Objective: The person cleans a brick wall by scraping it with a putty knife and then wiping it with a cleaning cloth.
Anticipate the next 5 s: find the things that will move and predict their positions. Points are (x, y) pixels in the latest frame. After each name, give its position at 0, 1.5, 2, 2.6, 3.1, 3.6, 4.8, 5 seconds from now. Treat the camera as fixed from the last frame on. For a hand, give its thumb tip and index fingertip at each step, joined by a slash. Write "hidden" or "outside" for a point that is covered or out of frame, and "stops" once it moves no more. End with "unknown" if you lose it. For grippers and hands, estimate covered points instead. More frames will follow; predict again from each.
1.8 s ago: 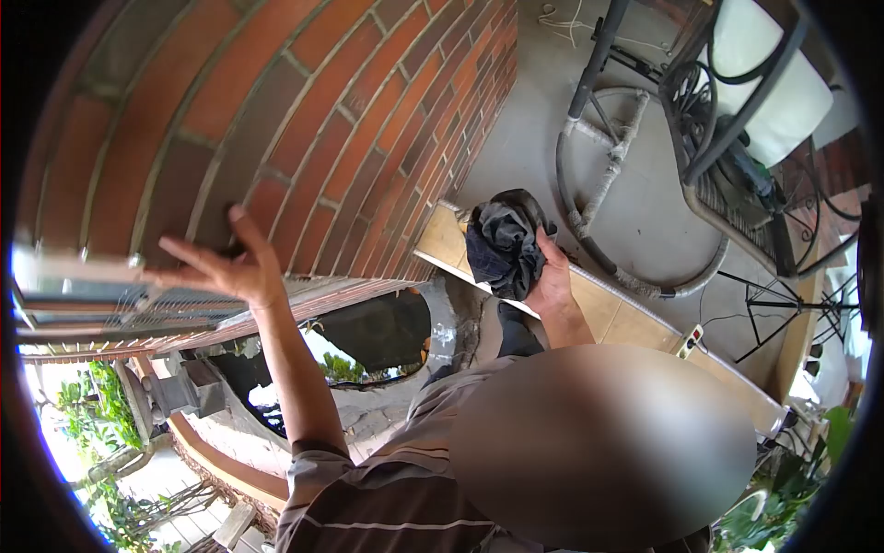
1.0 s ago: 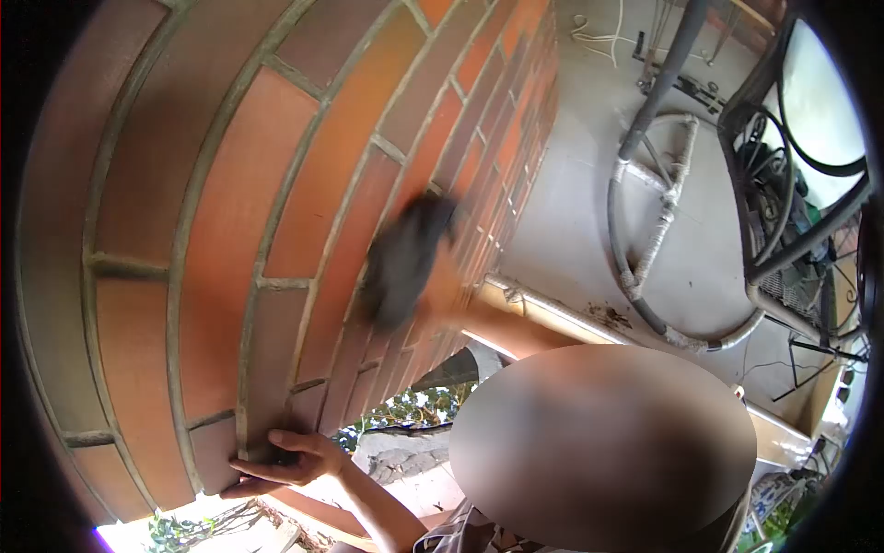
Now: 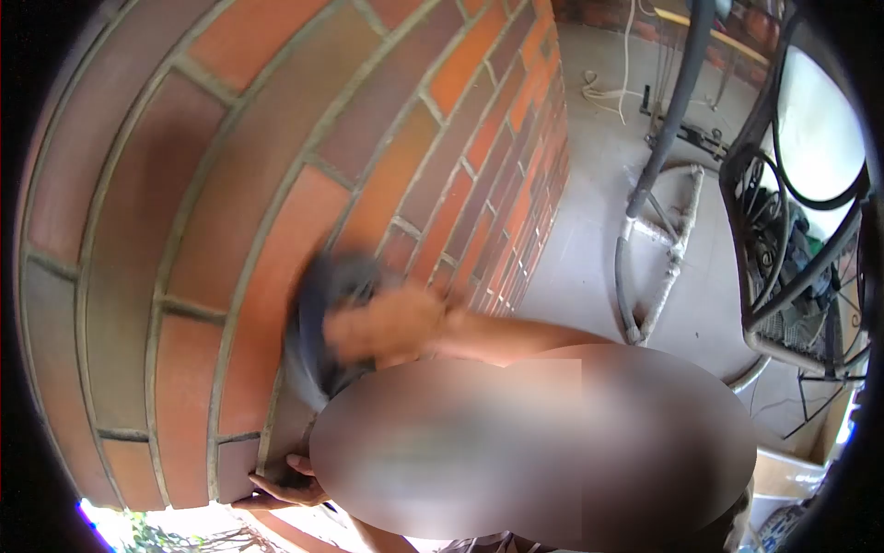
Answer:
dark gray cleaning cloth: (331, 311) (307, 382) (234, 348) (396, 178) (363, 277) (414, 255) (407, 310) (492, 151)
left hand: (283, 462)/(245, 473) (290, 461)/(257, 458) (288, 466)/(252, 466) stops
right hand: (372, 347)/(327, 331) (320, 386)/(280, 357) (266, 353)/(206, 305) (389, 197)/(414, 131) (370, 309)/(362, 231) (403, 282)/(445, 214) (400, 316)/(436, 246) (467, 160)/(495, 146)

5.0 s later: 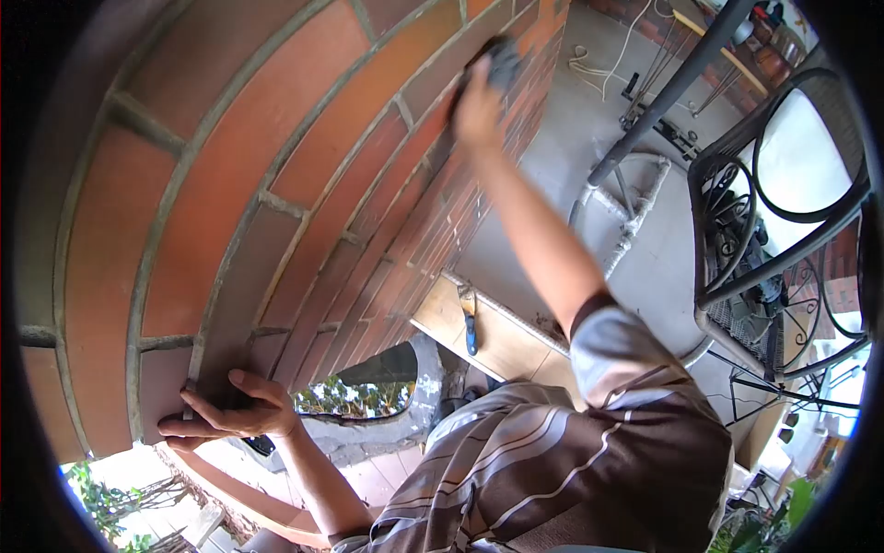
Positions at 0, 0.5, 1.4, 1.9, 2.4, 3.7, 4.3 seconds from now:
dark gray cleaning cloth: (495, 72) (421, 185) (399, 172) (475, 158) (497, 144) (472, 126) (439, 250)
left hand: (227, 375)/(181, 387) (225, 375)/(179, 387) (229, 373)/(182, 384) (231, 373)/(182, 384) (236, 368)/(185, 383) (240, 364)/(190, 372) (241, 361)/(188, 376)
right hand: (471, 72)/(496, 71) (395, 205)/(442, 162) (371, 193)/(419, 158) (464, 155)/(466, 157) (494, 128)/(479, 134) (446, 130)/(434, 129) (447, 237)/(429, 235)

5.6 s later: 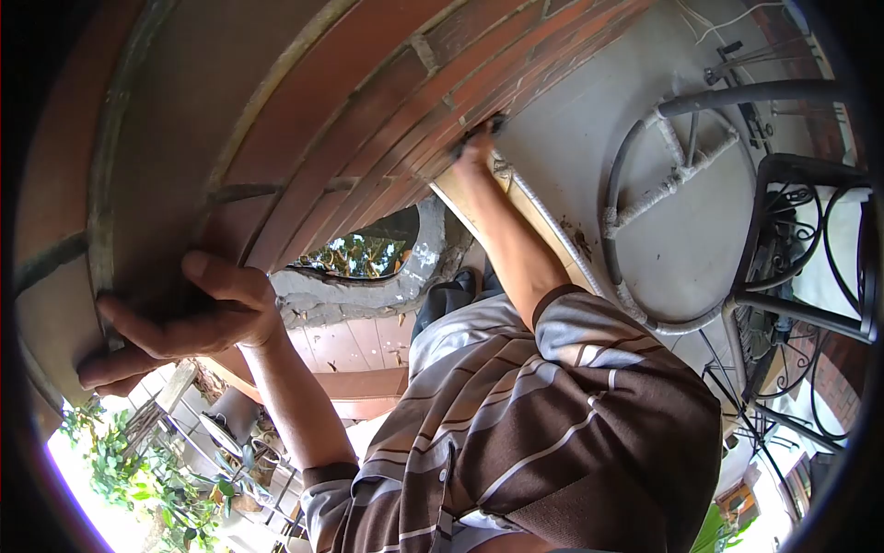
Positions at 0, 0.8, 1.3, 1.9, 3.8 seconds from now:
dark gray cleaning cloth: (483, 133) outside outside hidden hidden
left hand: (193, 245)/(104, 280) (184, 270)/(111, 273) (191, 263)/(110, 292) (197, 259)/(131, 263) (194, 261)/(119, 265)

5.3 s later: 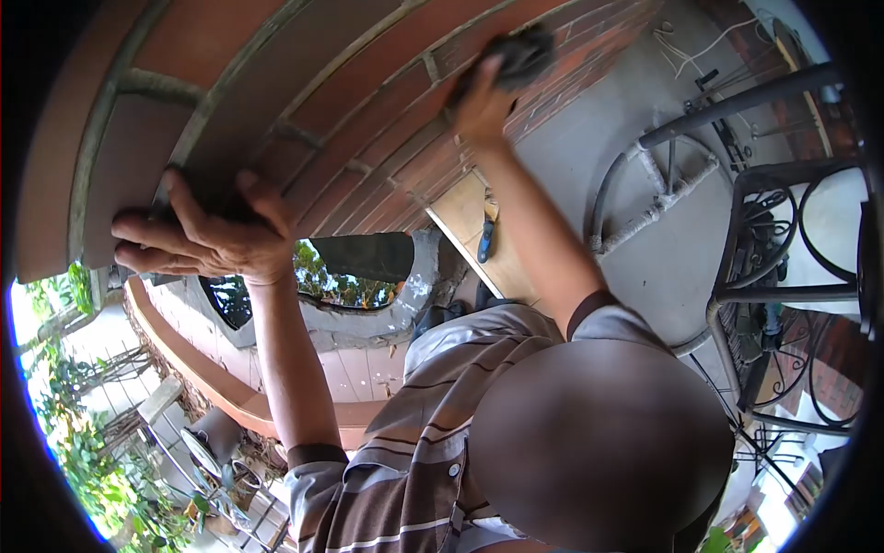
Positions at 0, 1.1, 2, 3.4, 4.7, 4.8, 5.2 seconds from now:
dark gray cleaning cloth: (514, 62) (488, 102) outside (298, 141) (435, 5) outside (506, 73)
right hand: (488, 62)/(488, 51) (480, 89)/(498, 80) outside (292, 161)/(295, 68) (407, 19)/outside outside (483, 68)/(505, 39)

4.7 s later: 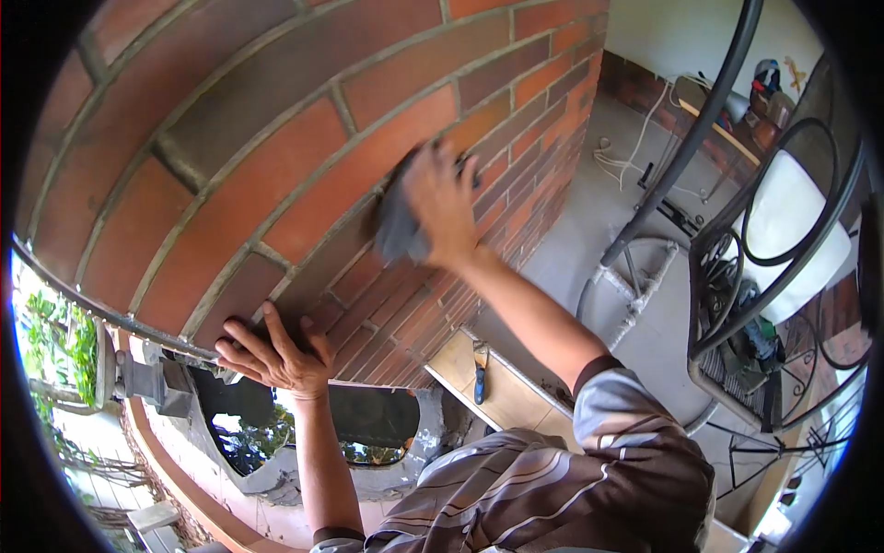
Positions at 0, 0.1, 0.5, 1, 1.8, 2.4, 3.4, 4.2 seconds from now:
dark gray cleaning cloth: (407, 214) (497, 127) (461, 247) (492, 249) (435, 338) (471, 306) (402, 382) (434, 279)
left hand: (302, 321)/(263, 300) (303, 320)/(263, 301) (305, 318)/(262, 300) (306, 314)/(264, 298) (308, 312)/(270, 295) (315, 310)/(272, 292) stops
right hand: (393, 225)/(420, 155) (459, 146)/(486, 125) (445, 246)/(457, 221) (484, 239)/(488, 236) (451, 310)/(435, 319) (478, 291)/(460, 291) (424, 356)/(401, 354) (414, 289)/(441, 249)

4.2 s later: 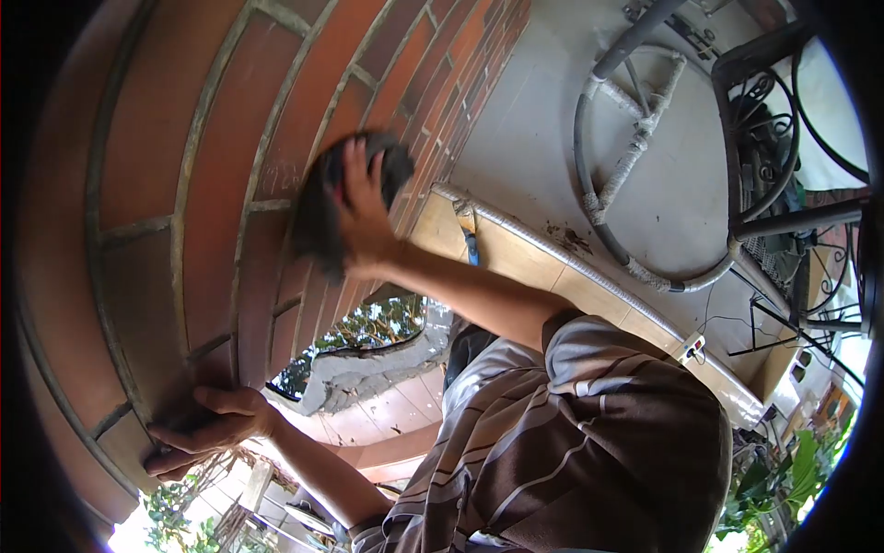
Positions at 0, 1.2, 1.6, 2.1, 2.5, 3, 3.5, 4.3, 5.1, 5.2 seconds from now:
dark gray cleaning cloth: (345, 194) (476, 230) (469, 241) (524, 337) (518, 390) (550, 396) (580, 410) (478, 411) (214, 320) (222, 311)
putty knife with blue and black handle: (470, 238) (470, 238) (473, 228) (525, 316) (519, 382) (571, 417) (605, 438) (450, 427) outside (156, 551)
left hand: (195, 391)/(148, 423) (196, 388)/(151, 422) (203, 386)/(156, 424) (207, 406)/(160, 427) (223, 433)/(177, 427) (459, 422)/(458, 405) (563, 416)/(571, 406) (467, 411)/(466, 399) (225, 506)/(174, 500) (181, 498)/(141, 506)
right hand: (325, 217)/(336, 147) (459, 230)/(480, 222) (462, 253)/(479, 236) (517, 333)/(520, 324) (512, 383)/(518, 368) (541, 409)/(548, 388) (571, 422)/(575, 401) (483, 410)/(477, 394) (270, 357)/(234, 332) (260, 333)/(220, 316)

